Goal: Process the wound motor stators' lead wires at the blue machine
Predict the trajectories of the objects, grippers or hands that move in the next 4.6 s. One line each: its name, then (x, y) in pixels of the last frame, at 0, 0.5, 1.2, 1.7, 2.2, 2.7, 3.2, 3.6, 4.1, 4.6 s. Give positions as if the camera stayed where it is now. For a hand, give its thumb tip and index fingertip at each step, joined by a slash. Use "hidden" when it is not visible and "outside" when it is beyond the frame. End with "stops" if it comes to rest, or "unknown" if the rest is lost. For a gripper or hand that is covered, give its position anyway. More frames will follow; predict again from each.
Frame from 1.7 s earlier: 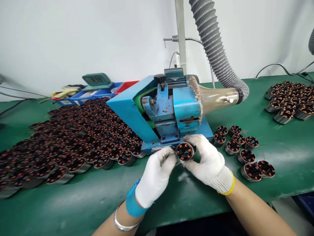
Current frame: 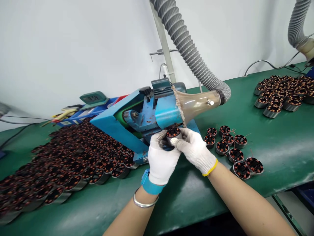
copper-wound motor stator: (173, 135) (173, 136) (172, 151) (169, 148) (172, 136) (173, 138) (173, 148) (174, 152) (170, 141) (173, 137)
left hand: (179, 142)/(167, 132) (177, 143)/(166, 133) (183, 160)/(170, 139) (179, 150)/(169, 138) (180, 138)/(173, 133) (182, 142)/(176, 132) (181, 151)/(174, 137) (184, 154)/(173, 144) (179, 144)/(168, 134) (182, 139)/(172, 130)
right hand: (171, 141)/(170, 133) (171, 142)/(171, 131) (174, 162)/(170, 138) (173, 150)/(172, 139) (175, 135)/(173, 130) (176, 140)/(177, 132) (174, 152)/(178, 139) (185, 141)/(182, 145) (173, 140)/(170, 136) (178, 136)/(175, 132)

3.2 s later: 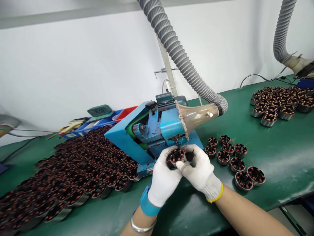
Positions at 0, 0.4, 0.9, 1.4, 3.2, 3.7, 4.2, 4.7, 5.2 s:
copper-wound motor stator: (177, 157) (178, 162) (174, 151) (177, 147) hidden hidden hidden hidden hidden
copper-wound motor stator: (243, 182) (243, 182) (243, 182) (243, 182) (243, 182) (241, 180) (208, 174) (174, 168) (175, 158)
left hand: (184, 160)/(177, 147) (187, 163)/(176, 153) (182, 153)/(172, 144) (185, 149)/(175, 140) (176, 200)/(174, 183) (253, 197)/(238, 172) unknown
right hand: (178, 161)/(181, 148) (188, 151)/(185, 155) (177, 150)/(174, 146) (181, 145)/(178, 142) outside unknown

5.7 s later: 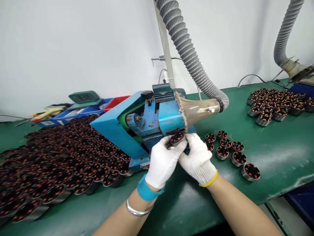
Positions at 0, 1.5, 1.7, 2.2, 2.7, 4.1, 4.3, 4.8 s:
copper-wound motor stator: (178, 139) (175, 156) (172, 153) (180, 147) (184, 141) (177, 151) (178, 147) (180, 145)
left hand: (186, 142)/(181, 135) (184, 157)/(168, 150) (182, 154)/(168, 146) (184, 152)/(173, 139) (183, 145)/(177, 137) (181, 152)/(168, 143) (181, 148)/(171, 141) (182, 146)/(173, 141)
right hand: (178, 148)/(181, 139) (191, 145)/(186, 147) (181, 151)/(181, 146) (176, 150)/(178, 140) (176, 140)/(176, 136) (186, 141)/(184, 142) (177, 145)/(173, 141) (178, 141)/(173, 140)

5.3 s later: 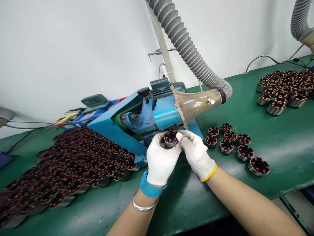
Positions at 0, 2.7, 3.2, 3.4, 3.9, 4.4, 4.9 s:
copper-wound motor stator: (226, 146) (226, 146) (225, 146) (208, 166) (175, 171) (166, 167) (176, 144)
right hand: (177, 135)/(173, 133) outside/(124, 233) outside/(161, 223) unknown

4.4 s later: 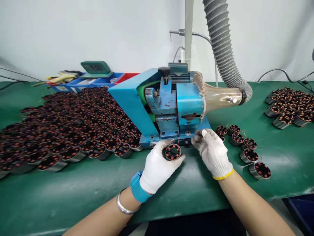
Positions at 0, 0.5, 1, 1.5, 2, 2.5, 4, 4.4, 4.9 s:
copper-wound motor stator: (173, 153) (199, 134) (202, 127) (200, 130) (193, 138) (199, 145) (211, 126) (212, 127) (207, 143)
left hand: (183, 154)/(172, 143) (199, 140)/(191, 125) (197, 131)/(193, 122) (197, 134)/(191, 124) (191, 146)/(187, 127) (192, 147)/(188, 136) (197, 132)/(192, 124) (197, 133)/(190, 125) (196, 146)/(187, 134)
right hand: (200, 132)/(201, 135) (187, 138)/(192, 125) (192, 128)/(194, 121) (191, 134)/(194, 123) (195, 147)/(190, 135) (202, 135)/(203, 148) (195, 128)/(193, 121) (195, 131)/(193, 121) (214, 127)/(208, 130)

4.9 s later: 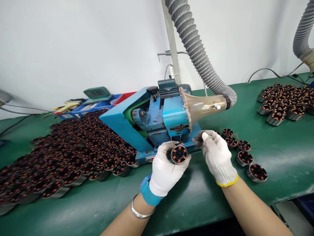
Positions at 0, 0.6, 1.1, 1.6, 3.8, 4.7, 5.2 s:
copper-wound motor stator: (179, 155) (180, 156) (175, 144) (176, 140) hidden hidden hidden
copper-wound motor stator: (213, 144) (213, 144) (213, 144) (213, 144) (213, 144) (194, 159) (182, 169)
left hand: (187, 156)/(176, 145) (187, 156)/(176, 146) (183, 146)/(173, 136) (184, 141)/(176, 133) (227, 168)/(221, 147) unknown
right hand: (199, 135)/(195, 138) (203, 133)/(202, 135) (179, 141)/(176, 135) (181, 137)/(177, 130) (162, 234)/(157, 210) (192, 159)/(186, 150) (185, 180)/(183, 161)

